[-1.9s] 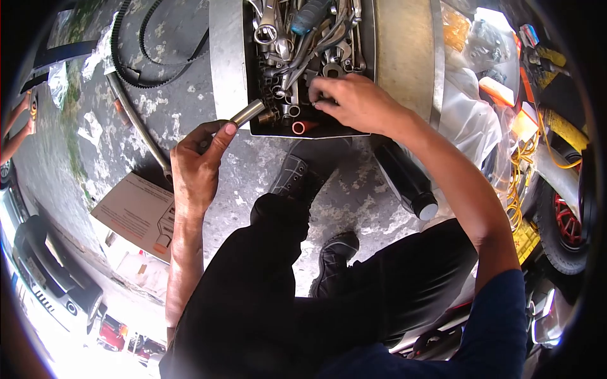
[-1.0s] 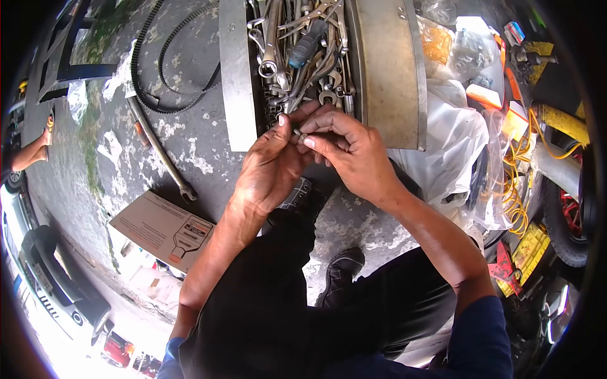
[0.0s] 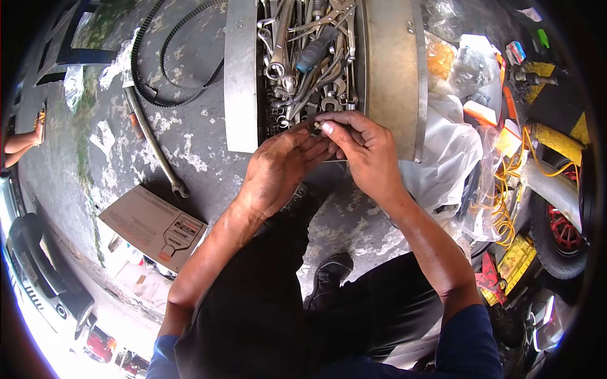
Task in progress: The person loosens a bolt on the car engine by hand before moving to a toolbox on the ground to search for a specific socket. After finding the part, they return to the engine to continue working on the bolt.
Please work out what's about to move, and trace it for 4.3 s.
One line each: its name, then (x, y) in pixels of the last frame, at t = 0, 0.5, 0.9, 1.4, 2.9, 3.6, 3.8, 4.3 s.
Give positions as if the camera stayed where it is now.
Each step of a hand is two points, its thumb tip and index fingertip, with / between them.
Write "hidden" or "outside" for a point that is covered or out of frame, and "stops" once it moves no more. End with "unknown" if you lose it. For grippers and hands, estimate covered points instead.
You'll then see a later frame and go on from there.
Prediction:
chrome deep socket: (319, 136) (335, 136) outside hidden hidden hidden hidden hidden
small metal bolt: (318, 126) (359, 127) hidden hidden hidden hidden hidden hidden
left hand: (291, 123)/(324, 120) (346, 152)/(347, 113) outside (94, 365)/(103, 364) unknown
right hand: (324, 130)/(320, 123) (369, 134)/(350, 120) unknown

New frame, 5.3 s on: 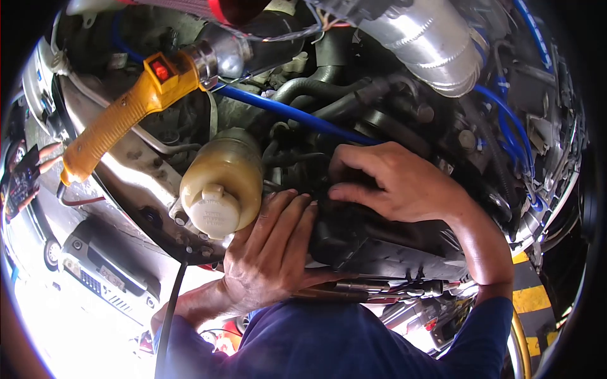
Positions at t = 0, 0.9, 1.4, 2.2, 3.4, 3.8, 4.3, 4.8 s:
left hand: (339, 266)/(307, 208) (339, 273)/(304, 202) (341, 272)/(305, 202) (340, 271)/(306, 203) (323, 289)/(291, 270) (319, 286)/(292, 270) (353, 250)/(337, 198) (323, 169)/(308, 158)
right hand: (338, 191)/(344, 178) (338, 193)/(348, 179) (339, 192)/(348, 179) (335, 196)/(342, 180) (336, 193)/(344, 181) (336, 201)/(339, 181) (414, 243)/(428, 209) (443, 313)/(446, 310)

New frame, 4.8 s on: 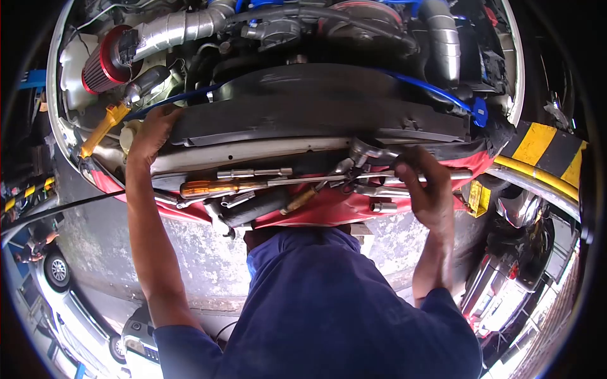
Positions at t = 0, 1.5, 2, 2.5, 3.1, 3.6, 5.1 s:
slim silver wrench: hidden (207, 197) (203, 183) (193, 190) (203, 140) (196, 93) (182, 87)
ratchet handle: (384, 153) (397, 159) (397, 159) (397, 159) (397, 159) hidden hidden
left hand: (179, 109)/(182, 114) (166, 214)/(162, 197) (163, 193)/(165, 183) (173, 184)/(165, 179) (140, 176)/(140, 160) (174, 101)/(182, 90) (178, 102)/(186, 96)
right hand: (396, 167)/(399, 162) (287, 219)/(279, 204) (258, 232)/(243, 223) (261, 225)/(248, 218) (231, 163)/(225, 146) (214, 85)/(205, 83) (183, 79)/(184, 69)

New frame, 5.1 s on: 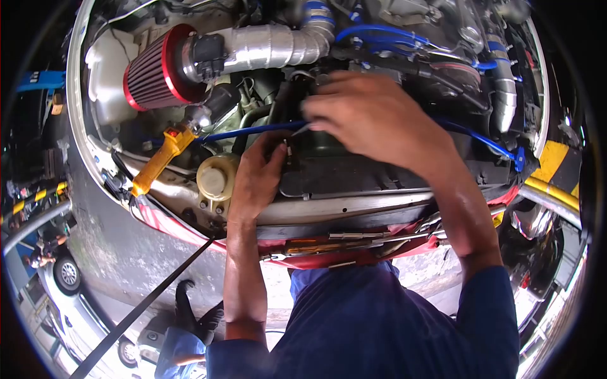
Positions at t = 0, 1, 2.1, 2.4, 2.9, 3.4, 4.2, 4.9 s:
slim silver wrench: (300, 131) hidden (324, 134) (315, 137) (316, 134) (321, 137) (309, 139) (297, 146)
left hand: (285, 144)/(287, 134) (277, 149)/(271, 135) (286, 145)/(288, 138) stops
right hand: (321, 129)/(320, 115) (281, 150)/(282, 136) (355, 133)/(356, 124) (348, 134)/(350, 129) (346, 134)/(346, 121) (356, 140)/(353, 130) (338, 139)/(346, 134) (316, 144)/(332, 137)

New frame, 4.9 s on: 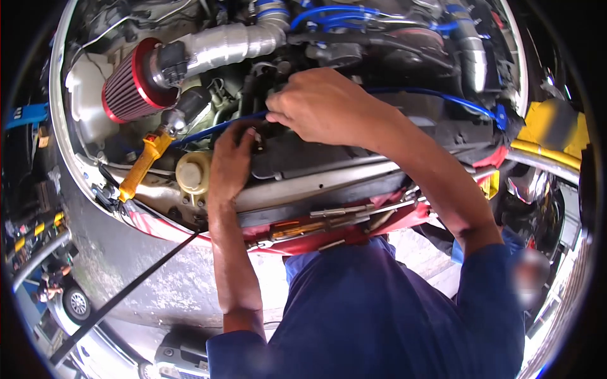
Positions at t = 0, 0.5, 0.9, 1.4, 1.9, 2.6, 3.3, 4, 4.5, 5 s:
ratchet handle: hidden (472, 180) (456, 172) (452, 164) (452, 164) (452, 164) (452, 164) hidden hidden hidden
left hand: (250, 130)/(254, 126) (318, 221)/(313, 214) (335, 221)/(326, 209) (484, 132)/(475, 115) (489, 128)/(487, 113) (437, 225)/(440, 213) (412, 255)/(406, 246) (367, 212)/(356, 205) (387, 215)/(381, 212) (409, 210)/(404, 209)
right hand: (276, 122)/(292, 114) (377, 218)/(382, 205) (478, 181)/(481, 177) (497, 162)/(499, 158) (494, 150)/(493, 148) (496, 149)/(497, 140) (399, 267)/(398, 266) (404, 268)/(400, 268) (389, 277)/(384, 277) (416, 249)/(411, 249)

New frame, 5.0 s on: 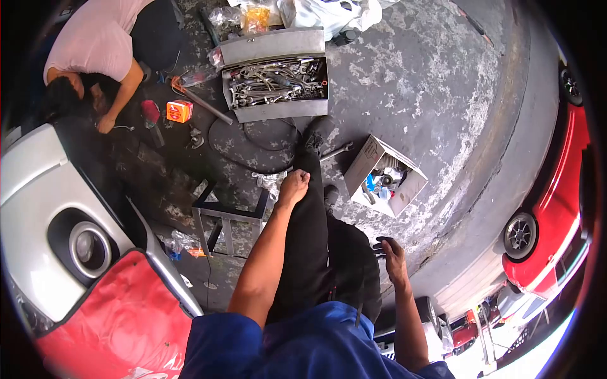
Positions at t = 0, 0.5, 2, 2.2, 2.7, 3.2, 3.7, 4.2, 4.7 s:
metal toolbox lid flap: (282, 111) (282, 111) (282, 111) (282, 111) (282, 111) (282, 111) (285, 111) (280, 104) (279, 95)
left hand: (309, 172)/(305, 174) (350, 175)/(347, 172) (380, 159)/(377, 152) (377, 155)/(373, 147) (368, 159)/(367, 153) (378, 168)/(373, 163) (372, 172)/(369, 170) (384, 170)/(384, 168) (374, 178)/(373, 176)
right hand: (385, 240)/(378, 239) (351, 135)/(348, 135) (276, 95)/(267, 83) (266, 98)/(263, 83) (259, 105)/(256, 90) (302, 126)/(308, 124) (323, 104)/(326, 105) (328, 95)/(325, 96) (324, 99)/(324, 106)

